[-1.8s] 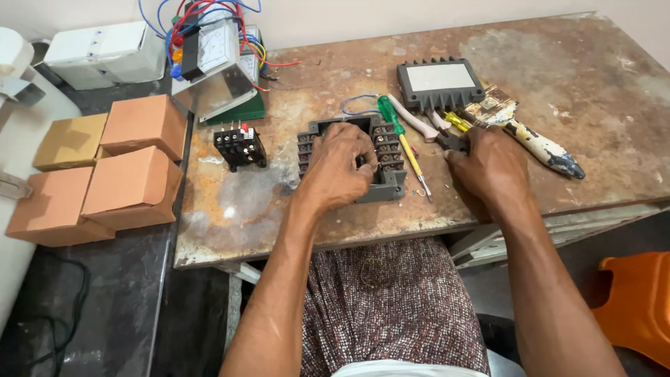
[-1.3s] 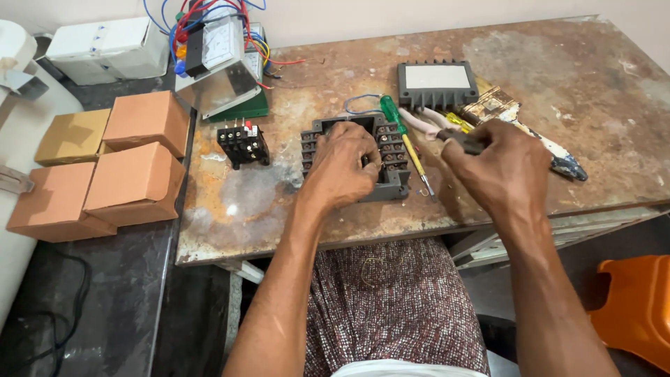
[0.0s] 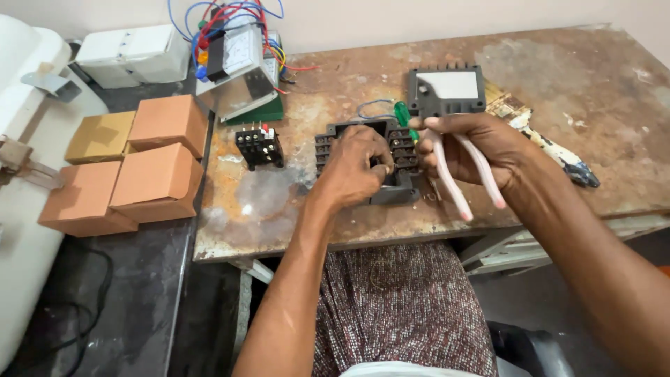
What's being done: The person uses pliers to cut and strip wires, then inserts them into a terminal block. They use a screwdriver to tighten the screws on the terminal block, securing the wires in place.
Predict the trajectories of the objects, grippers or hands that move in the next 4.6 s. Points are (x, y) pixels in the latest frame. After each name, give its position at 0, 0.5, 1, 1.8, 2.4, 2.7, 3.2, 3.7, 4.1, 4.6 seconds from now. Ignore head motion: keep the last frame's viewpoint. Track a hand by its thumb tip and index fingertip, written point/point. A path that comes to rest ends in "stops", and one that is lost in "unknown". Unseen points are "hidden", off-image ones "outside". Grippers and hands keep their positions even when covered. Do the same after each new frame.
pink-handled pliers: (448, 147) (453, 127) (459, 159) (458, 164) (458, 172) (459, 169) (463, 155) stops
right hand: (422, 118)/(406, 122) (444, 129)/(420, 127) (465, 172)/(467, 177) (474, 175)/(460, 159) (462, 178)/(476, 175) (460, 175)/(466, 168) (473, 150)/(480, 142) (477, 163)/(468, 157) (471, 173)/(473, 166) (462, 175)/(474, 172)

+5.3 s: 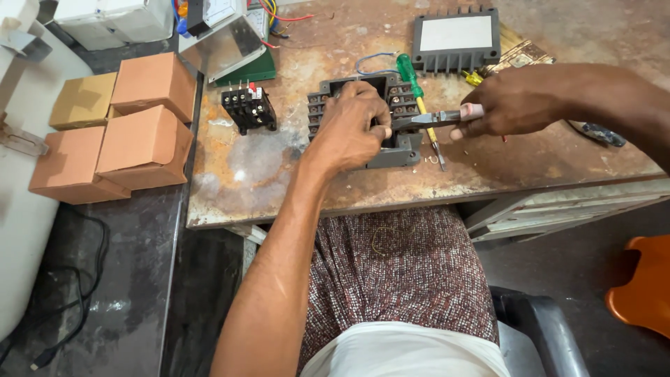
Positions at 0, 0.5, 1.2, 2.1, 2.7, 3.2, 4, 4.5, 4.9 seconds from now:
right hand: (457, 137)/(489, 131) (467, 130)/(480, 123) (469, 125)/(476, 101) (478, 115)/(481, 107) (465, 115)/(473, 72) (471, 97)/(492, 75) (484, 106)/(486, 86) (471, 130)/(490, 125) (472, 122)/(497, 116)

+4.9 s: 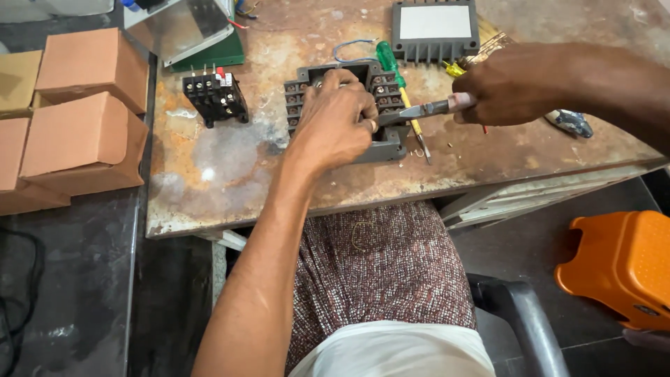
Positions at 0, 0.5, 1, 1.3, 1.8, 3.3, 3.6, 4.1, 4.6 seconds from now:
pink-handled pliers: (459, 102) (460, 104) (457, 107) (463, 105) (462, 103) (454, 116) (452, 116) (460, 117) (458, 114)
right hand: (454, 115)/(476, 110) (458, 128)/(491, 126) (450, 140)/(470, 130) (452, 132)/(465, 126) (454, 125)/(477, 122) (443, 134)/(446, 98) (458, 127)/(479, 113) (459, 125)/(469, 117) (462, 124)/(476, 114)

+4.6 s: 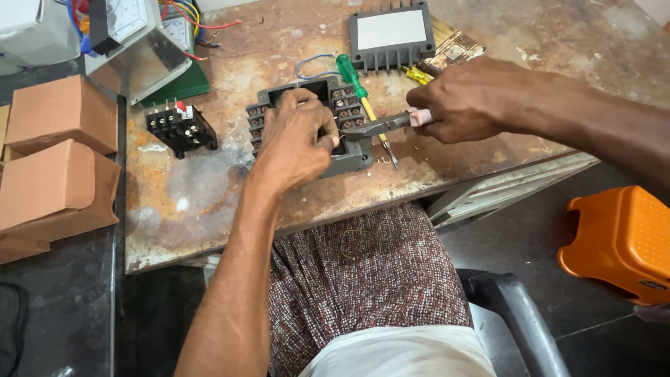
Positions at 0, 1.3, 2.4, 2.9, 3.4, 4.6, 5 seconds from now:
pink-handled pliers: (419, 116) (408, 102) (416, 103) (411, 98) (414, 95) (432, 109) (413, 111)
left hand: (325, 147)/(330, 142) (327, 149)/(334, 143) (328, 146)/(338, 134) (337, 147)/(340, 140) (320, 152)/(345, 119) (318, 151)/(334, 147) (322, 149)/(336, 147)
right hand: (422, 126)/(437, 114) (411, 92)/(418, 73) (413, 94)/(424, 73) (410, 95)/(404, 71) (419, 86)/(423, 61) (441, 115)/(438, 101) (417, 121)/(419, 92)

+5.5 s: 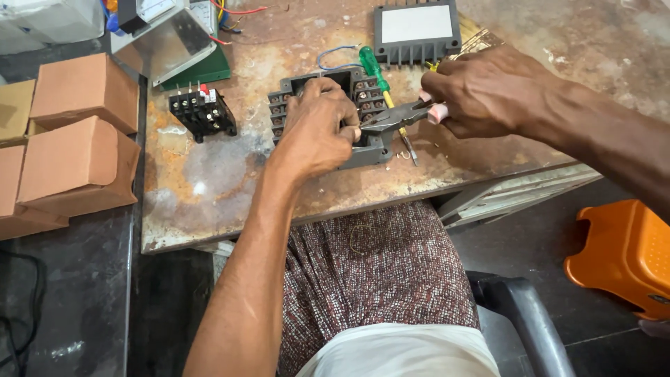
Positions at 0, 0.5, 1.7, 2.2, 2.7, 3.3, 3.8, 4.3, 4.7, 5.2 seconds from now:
pink-handled pliers: (432, 106) (441, 106) (440, 107) (437, 103) (440, 106) (444, 104) (447, 105) (466, 88) (448, 92) (444, 110)
left hand: (342, 141)/(354, 134) (345, 144)/(357, 135) (337, 144)/(353, 138) (338, 146)/(355, 135) (339, 145)/(356, 135) (339, 145)/(356, 136) (343, 143)/(357, 134) (343, 141)/(360, 128) (324, 112)/(339, 106) (303, 108)/(319, 102)
right hand: (452, 107)/(461, 101) (439, 116)/(453, 95) (436, 127)/(452, 117) (430, 135)/(449, 119) (433, 134)/(459, 127) (436, 130)/(458, 131) (433, 131)/(467, 125) (457, 111)/(469, 117) (437, 115)/(442, 100) (431, 125)/(442, 94)

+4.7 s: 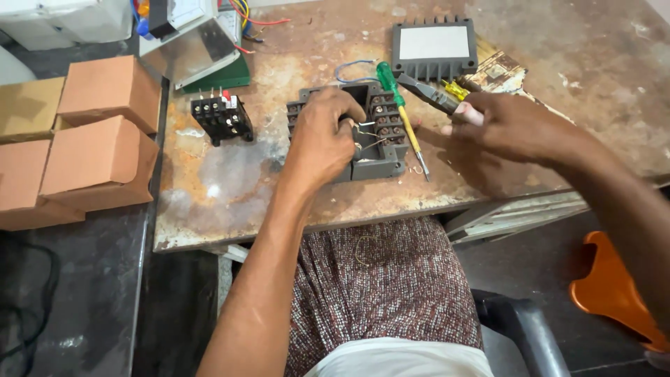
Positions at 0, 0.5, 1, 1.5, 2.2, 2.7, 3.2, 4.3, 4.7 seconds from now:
pink-handled pliers: (465, 111) (460, 127) (444, 121) stops
green and yellow screwdriver: (404, 115) (404, 115) (404, 115) (404, 115) (404, 115) (408, 113) (438, 99) (481, 60) (494, 69)
left hand: (342, 124)/(358, 118) (323, 119)/(339, 114) (314, 139)/(309, 101) (336, 192)/(297, 93) (346, 187)/(297, 88) (338, 175)/(300, 98) (329, 152)/(314, 111) (361, 144)/(370, 141) (371, 146)/(377, 139)
right hand: (453, 133)/(458, 118) (447, 142)/(458, 111) (438, 138)/(446, 100) (434, 141)/(441, 103) (416, 128)/(415, 120) (420, 132)/(429, 129) (449, 112)/(445, 133) outside/(506, 43) (596, 16)/(520, 52)

